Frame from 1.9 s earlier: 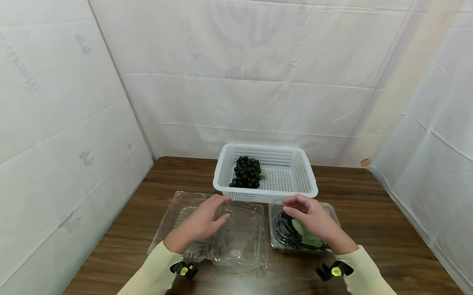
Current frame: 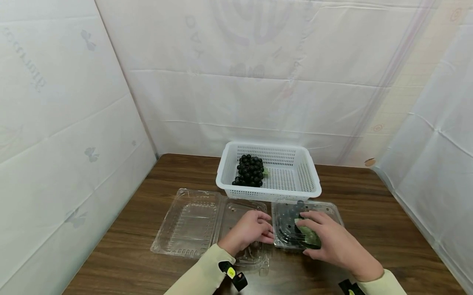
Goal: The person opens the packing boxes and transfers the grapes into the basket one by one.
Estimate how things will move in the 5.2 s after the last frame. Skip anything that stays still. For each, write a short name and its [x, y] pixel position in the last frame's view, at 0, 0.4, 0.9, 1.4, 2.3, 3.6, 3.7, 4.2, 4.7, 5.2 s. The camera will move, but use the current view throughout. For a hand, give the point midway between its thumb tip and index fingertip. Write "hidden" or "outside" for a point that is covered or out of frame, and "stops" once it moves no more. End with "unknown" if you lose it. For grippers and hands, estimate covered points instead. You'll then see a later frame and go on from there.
right hand: [294, 239] [294, 239] [293, 238] [289, 237] [280, 236] [280, 240] [280, 239] [281, 239] [281, 235] [280, 234]

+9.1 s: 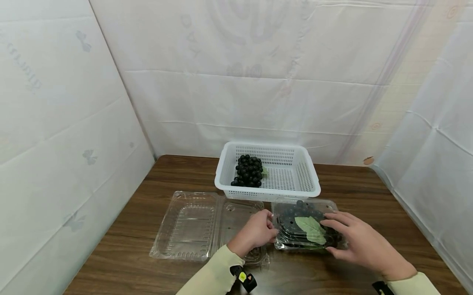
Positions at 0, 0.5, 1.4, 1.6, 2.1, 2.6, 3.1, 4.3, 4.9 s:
clear plastic clamshell box: [309, 225] [309, 225] [307, 224] [307, 225] [306, 224] [308, 227] [310, 229] [317, 240] [327, 239]
left hand: [271, 227] [271, 225] [270, 225] [271, 225] [270, 224] [270, 224] [270, 225] [271, 226] [277, 214]
right hand: [319, 237] [323, 235] [328, 232] [328, 231] [331, 231] [330, 227] [330, 218] [351, 209] [374, 218]

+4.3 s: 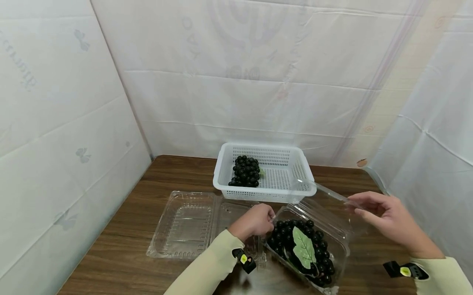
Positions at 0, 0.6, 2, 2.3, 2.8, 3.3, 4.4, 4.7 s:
clear plastic clamshell box: [314, 238] [324, 236] [326, 239] [324, 234] stops
left hand: [268, 225] [274, 213] [268, 241] [267, 231] [266, 226] stops
right hand: [346, 206] [369, 215] [387, 235] [382, 236] [378, 245] [375, 257] [363, 255] [358, 224]

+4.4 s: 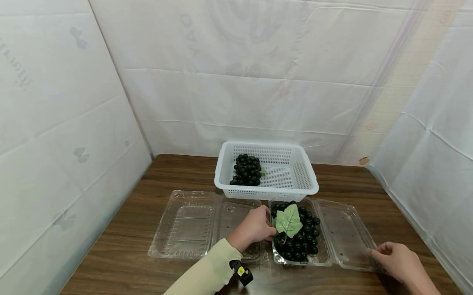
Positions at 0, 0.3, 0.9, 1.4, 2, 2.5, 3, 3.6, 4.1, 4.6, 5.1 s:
right hand: [366, 253] [361, 222] [311, 215] [299, 216] [292, 216] [288, 217] [286, 217] stops

